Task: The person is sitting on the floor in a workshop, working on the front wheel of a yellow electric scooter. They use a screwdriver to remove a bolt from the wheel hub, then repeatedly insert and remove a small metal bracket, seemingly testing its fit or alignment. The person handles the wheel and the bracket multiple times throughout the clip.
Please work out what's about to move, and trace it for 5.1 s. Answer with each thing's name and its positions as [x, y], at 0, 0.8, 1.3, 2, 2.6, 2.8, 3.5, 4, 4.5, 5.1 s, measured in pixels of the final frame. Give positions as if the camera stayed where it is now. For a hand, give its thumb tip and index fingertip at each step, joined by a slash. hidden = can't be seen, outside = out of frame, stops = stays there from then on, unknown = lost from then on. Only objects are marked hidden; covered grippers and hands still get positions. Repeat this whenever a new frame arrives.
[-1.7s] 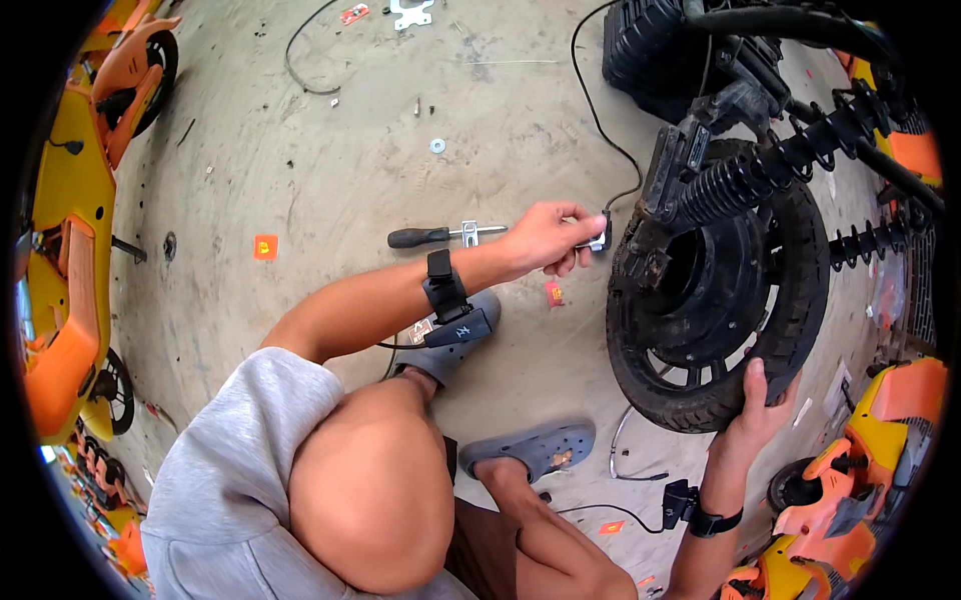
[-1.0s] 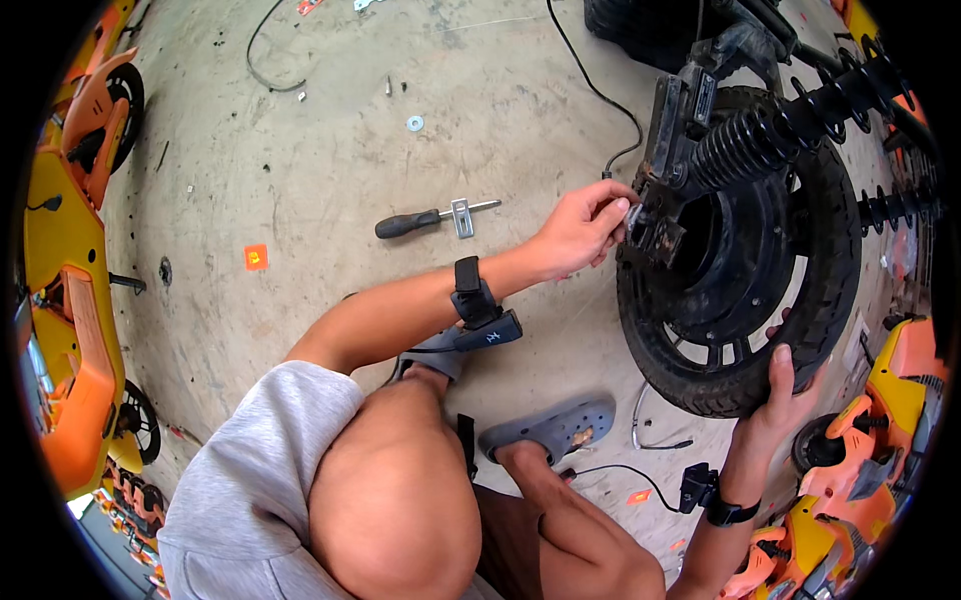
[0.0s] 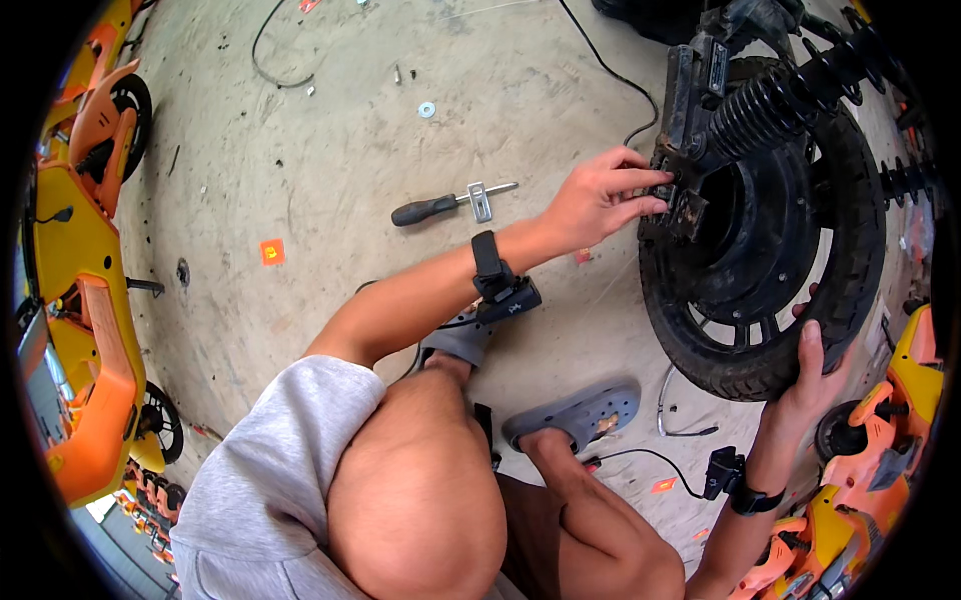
slotted silver metal bracket: [479, 201] [479, 201] [479, 201] [479, 201] [479, 201] [479, 201] [481, 210] [596, 193] [642, 181] [592, 198]
left hand: [659, 211]/[667, 180] [659, 209]/[671, 189] [660, 210]/[669, 188] [657, 208]/[668, 182] [444, 198]/[448, 184] [444, 209]/[446, 185] [480, 220]/[478, 192] [594, 177]/[600, 171] [638, 157]/[648, 156] [599, 188]/[601, 179]

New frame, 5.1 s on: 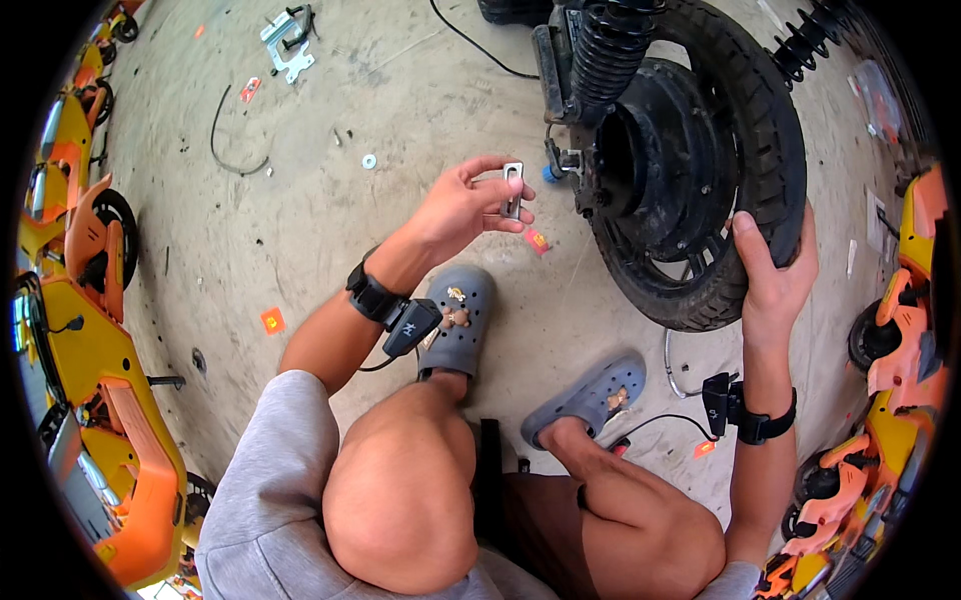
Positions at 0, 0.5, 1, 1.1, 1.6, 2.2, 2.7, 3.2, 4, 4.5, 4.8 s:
slotted silver metal bracket: [512, 189] [528, 195] [452, 166] [442, 172] [482, 170] [552, 159] [556, 161] [557, 161] [561, 153] [564, 149] [573, 146]
left hand: [515, 179]/[520, 170] [522, 198]/[523, 184] [454, 139]/[485, 141] [446, 143]/[475, 143] [473, 147]/[505, 145] [544, 138]/[555, 145] [546, 150]/[557, 162] [552, 160]/[558, 161] [566, 162]/[558, 151] [569, 156]/[561, 149] [574, 148]/[570, 145]

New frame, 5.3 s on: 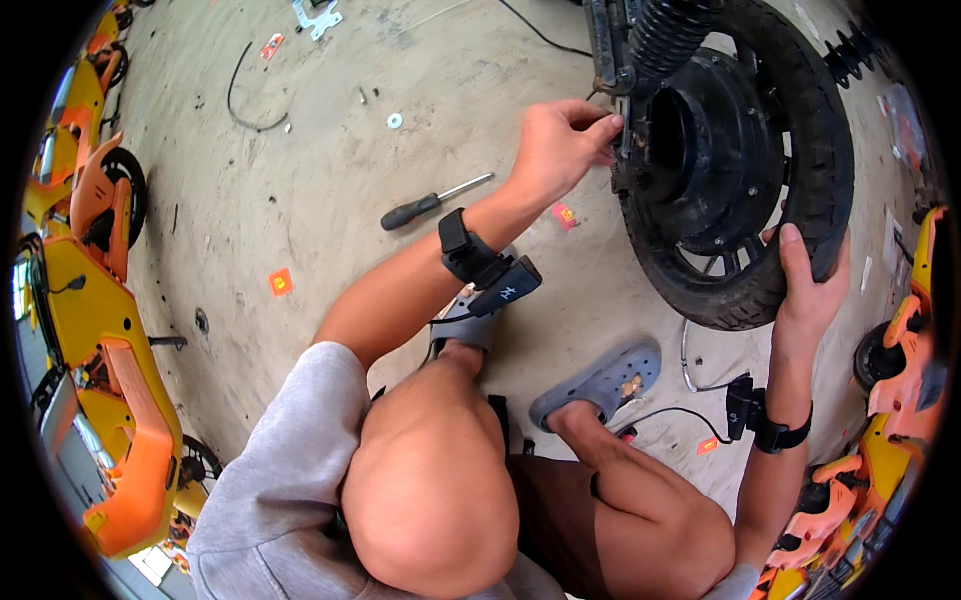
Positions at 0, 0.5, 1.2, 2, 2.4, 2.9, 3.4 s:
left hand: [620, 118]/[613, 126] [623, 135]/[612, 124] [626, 137]/[612, 125] [628, 146]/[617, 133] [580, 170]/[582, 148] [389, 194]/[389, 191] [387, 187]/[383, 186]
right hand: [787, 226]/[803, 201] [790, 212]/[801, 193] [802, 201]/[804, 183] [782, 222]/[832, 182] [774, 256]/[844, 210] [714, 383]/[719, 374] [643, 454]/[638, 450]

